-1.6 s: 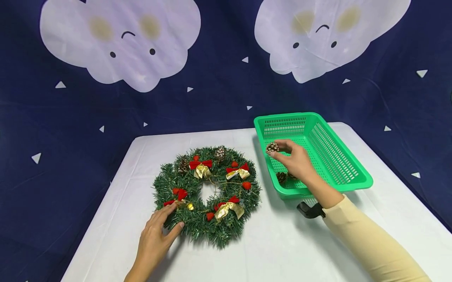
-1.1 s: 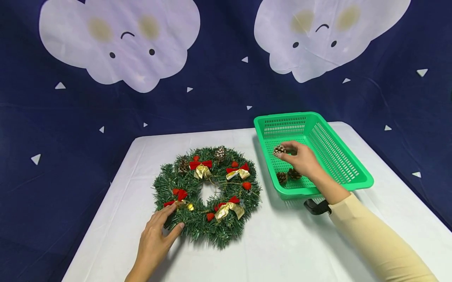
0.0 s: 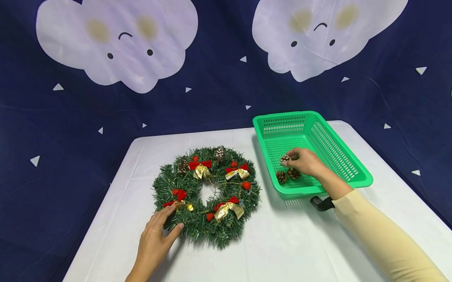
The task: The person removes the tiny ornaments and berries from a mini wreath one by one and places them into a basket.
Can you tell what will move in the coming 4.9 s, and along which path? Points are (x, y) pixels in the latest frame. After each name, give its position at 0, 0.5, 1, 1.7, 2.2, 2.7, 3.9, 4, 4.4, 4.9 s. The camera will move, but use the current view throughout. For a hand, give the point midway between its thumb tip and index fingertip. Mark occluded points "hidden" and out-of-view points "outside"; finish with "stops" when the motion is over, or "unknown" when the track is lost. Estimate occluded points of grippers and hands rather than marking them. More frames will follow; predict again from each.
right hand: (286, 159) (286, 161) (282, 156) (260, 152) (245, 151) (232, 149) (219, 149) stops

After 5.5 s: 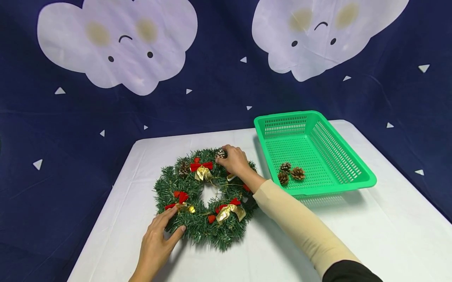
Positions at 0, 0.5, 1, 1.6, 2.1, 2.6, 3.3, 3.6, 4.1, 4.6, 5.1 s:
small white-tipped pine cone: (221, 154) (221, 155) (222, 153) (220, 149) (222, 146) (230, 145) (244, 145) (251, 145) (260, 146) (271, 148) (282, 151)
right hand: (219, 153) (219, 154) (219, 152) (218, 148) (221, 145) (229, 144) (245, 143) (251, 143) (261, 145) (272, 146) (282, 150)

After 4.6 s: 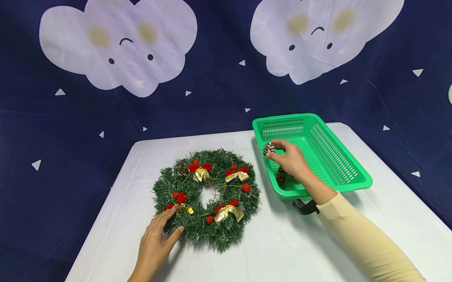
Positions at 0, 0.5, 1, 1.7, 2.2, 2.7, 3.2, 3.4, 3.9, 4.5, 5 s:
small white-tipped pine cone: (269, 149) (280, 152) (289, 154) (297, 158) (294, 163) stops
right hand: (270, 147) (280, 151) (289, 153) (297, 156) (300, 158) (296, 154) (280, 151) (270, 152) (246, 154) (219, 158) (202, 161)

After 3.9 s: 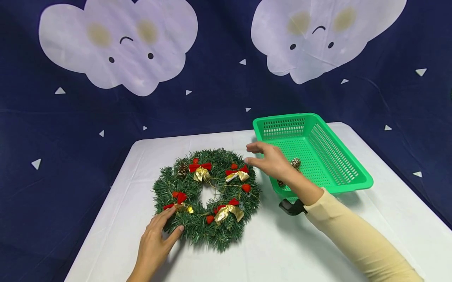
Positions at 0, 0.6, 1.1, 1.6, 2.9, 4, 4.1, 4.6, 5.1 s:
right hand: (246, 154) (219, 158) (202, 160) (194, 162) (181, 162) (180, 167) stops

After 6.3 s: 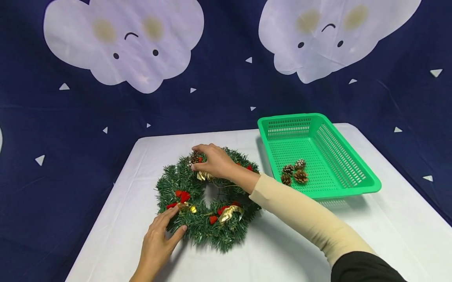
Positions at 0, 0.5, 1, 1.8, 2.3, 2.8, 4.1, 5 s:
small brown pine cone: (196, 157) (209, 155) (230, 151) (255, 150) (276, 150) (296, 152) (317, 163) hidden
right hand: (191, 159) (204, 155) (227, 149) (254, 147) (275, 147) (297, 149) (316, 161) (300, 157)

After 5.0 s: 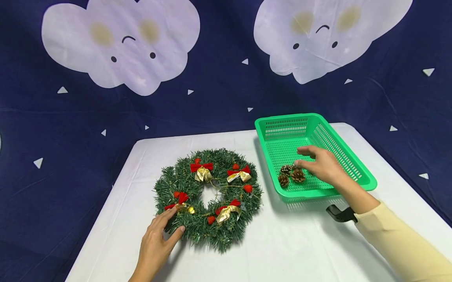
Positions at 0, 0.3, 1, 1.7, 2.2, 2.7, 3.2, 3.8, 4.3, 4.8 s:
right hand: (297, 156) (281, 159) (247, 176) (224, 195) (209, 212) (207, 219) stops

